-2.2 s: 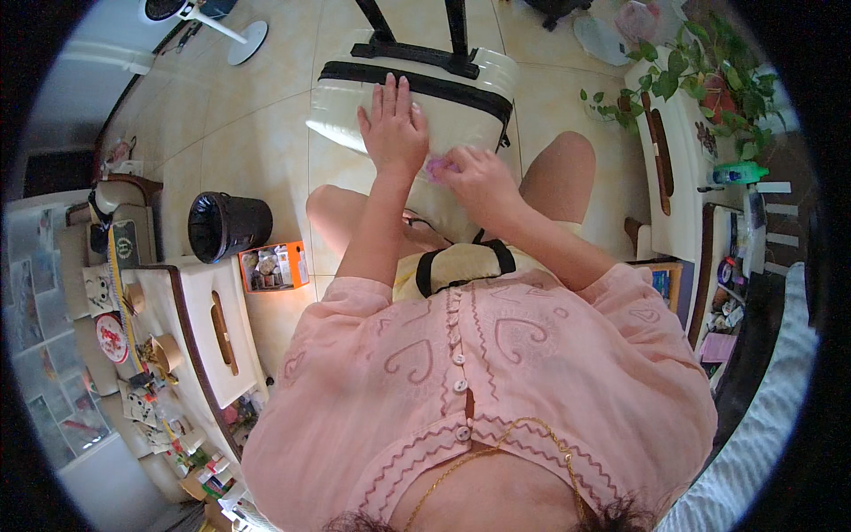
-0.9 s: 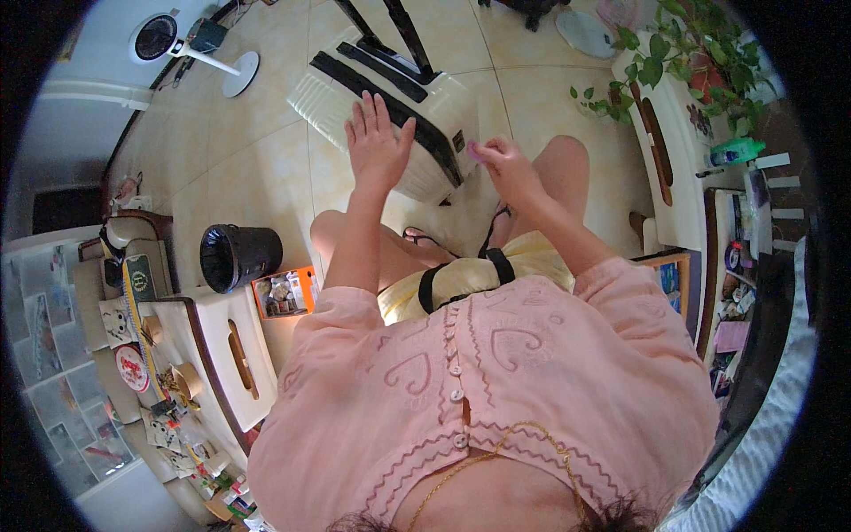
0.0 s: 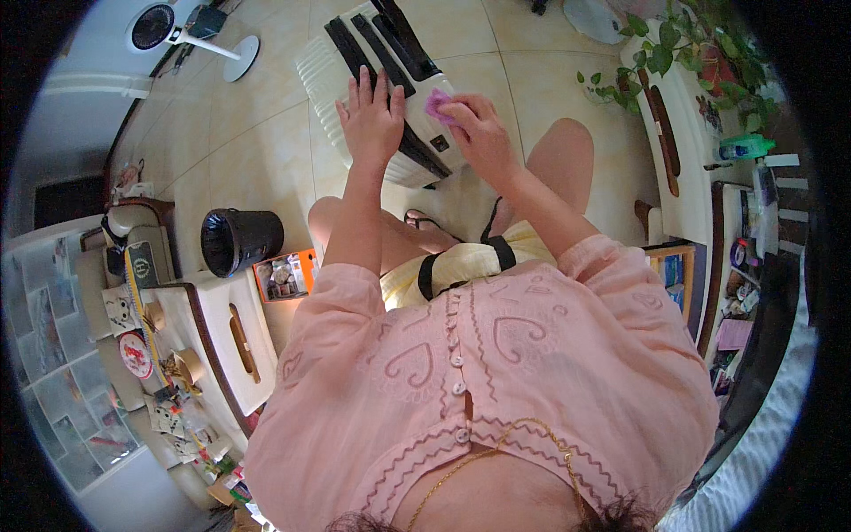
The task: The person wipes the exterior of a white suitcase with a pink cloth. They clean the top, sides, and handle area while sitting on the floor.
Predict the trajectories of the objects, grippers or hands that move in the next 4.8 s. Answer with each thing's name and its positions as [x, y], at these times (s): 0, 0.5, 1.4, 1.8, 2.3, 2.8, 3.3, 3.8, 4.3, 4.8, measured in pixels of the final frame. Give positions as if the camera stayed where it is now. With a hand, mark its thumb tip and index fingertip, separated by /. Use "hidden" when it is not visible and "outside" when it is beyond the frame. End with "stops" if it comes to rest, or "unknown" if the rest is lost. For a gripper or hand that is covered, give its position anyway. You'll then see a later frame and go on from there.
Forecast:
white hard-shell suitcase: [382, 100] [380, 98] [376, 95] [374, 104] [391, 103] [397, 96] stops
small pink cloth: [437, 106] [459, 125] [422, 153] [434, 133] [412, 125] [418, 120] [419, 118] [397, 105] [414, 92] [418, 91]
right hand: [451, 124]/[446, 114] [466, 130]/[463, 115] [427, 159]/[425, 149] [437, 136]/[435, 128] [414, 139]/[410, 127] [420, 135]/[411, 122] [426, 128]/[420, 118] [414, 125]/[398, 109] [423, 108]/[407, 97] [421, 107]/[415, 97]

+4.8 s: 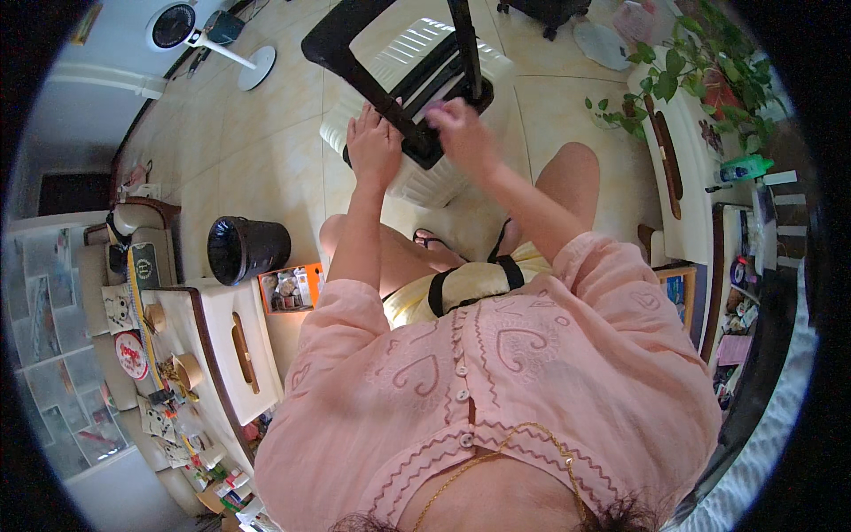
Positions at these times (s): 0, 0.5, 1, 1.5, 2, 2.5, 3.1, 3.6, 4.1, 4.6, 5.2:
white hard-shell suitcase: [420, 114] [418, 116] [413, 116] [425, 120] [430, 118] [425, 121] [419, 116] [403, 119] [394, 119] [390, 126] [367, 129]
small pink cloth: [435, 112] [431, 114] [444, 93] [450, 149] [472, 151] [463, 154] [454, 165] [482, 90] [448, 80] [486, 141] [437, 106]
left hand: [394, 123]/[399, 99] [392, 124]/[397, 98] [397, 116]/[396, 105] [411, 119]/[396, 95] [417, 115]/[402, 94] [409, 117]/[397, 95] [395, 121]/[383, 100] [361, 153]/[343, 144] [436, 88]/[416, 82] [381, 124]/[357, 121] [394, 125]/[365, 104]
right hand: [437, 127]/[432, 117] [444, 129]/[428, 116] [459, 105]/[439, 92] [465, 169]/[453, 154] [474, 161]/[469, 156] [469, 168]/[463, 158] [459, 178]/[453, 166] [491, 102]/[484, 86] [455, 95]/[443, 80] [485, 140]/[481, 133] [442, 115]/[435, 99]

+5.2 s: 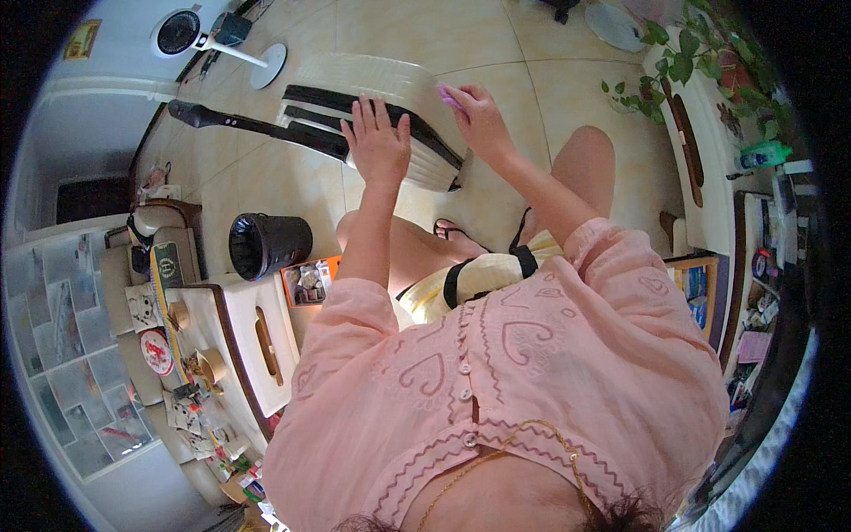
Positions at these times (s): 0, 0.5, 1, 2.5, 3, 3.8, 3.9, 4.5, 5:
white hard-shell suitcase: [379, 122] [393, 124] [420, 120] [431, 109] [429, 103] [407, 111] [417, 110] [463, 127] [463, 131]
small pink cloth: [448, 96] [436, 113] [431, 92] [491, 133] [422, 54] [485, 160] [489, 149] [485, 102] [459, 127]
left hand: [406, 117]/[375, 97] [426, 154]/[406, 122] [456, 167]/[436, 125] [420, 129]/[389, 137] [423, 107]/[380, 126] [355, 102]/[324, 133] [352, 99]/[320, 128] [359, 140]/[354, 175] [361, 164]/[379, 187]
right hand: [454, 105]/[445, 88] [454, 129]/[436, 120] [439, 101]/[427, 95] [488, 144]/[494, 118] [436, 66]/[426, 47] [474, 137]/[479, 144] [478, 127]/[484, 132] [476, 102]/[482, 95] [459, 135]/[459, 123]

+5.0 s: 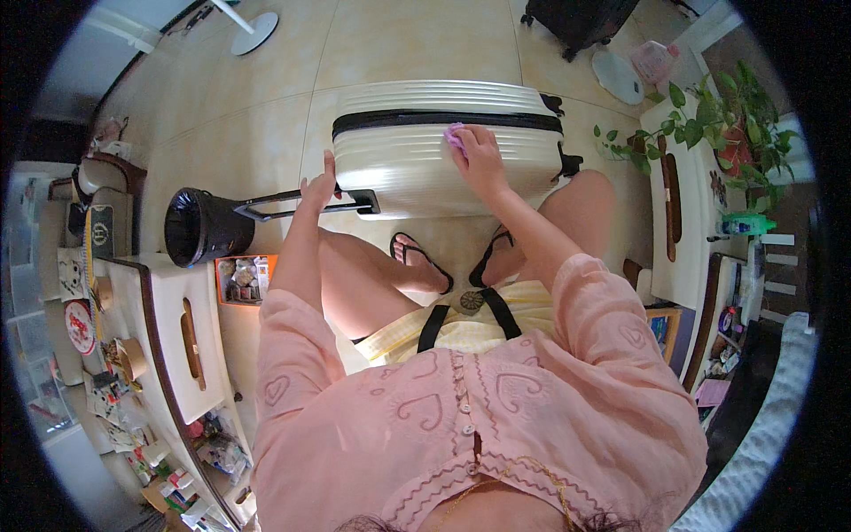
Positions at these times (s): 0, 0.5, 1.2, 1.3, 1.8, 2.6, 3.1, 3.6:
white hard-shell suitcase: [445, 144] [463, 150] [465, 164] [466, 167] [469, 181] [449, 162] [447, 171] [442, 157]
small pink cloth: [453, 137] [466, 152] [471, 168] [472, 174] [474, 199] [437, 174] [442, 198] [424, 169]
left hand: [329, 157]/[340, 186] [356, 175]/[373, 187] [382, 200]/[373, 230] [385, 208]/[369, 237] [388, 231]/[372, 249] [352, 207]/[351, 225] [351, 201]/[340, 201] [340, 174]/[330, 184]
right hand: [451, 146]/[454, 132] [469, 164]/[466, 150] [475, 180]/[471, 166] [477, 185]/[474, 170] [480, 212]/[476, 195] [439, 184]/[438, 177] [446, 213]/[442, 201] [426, 184]/[423, 176]

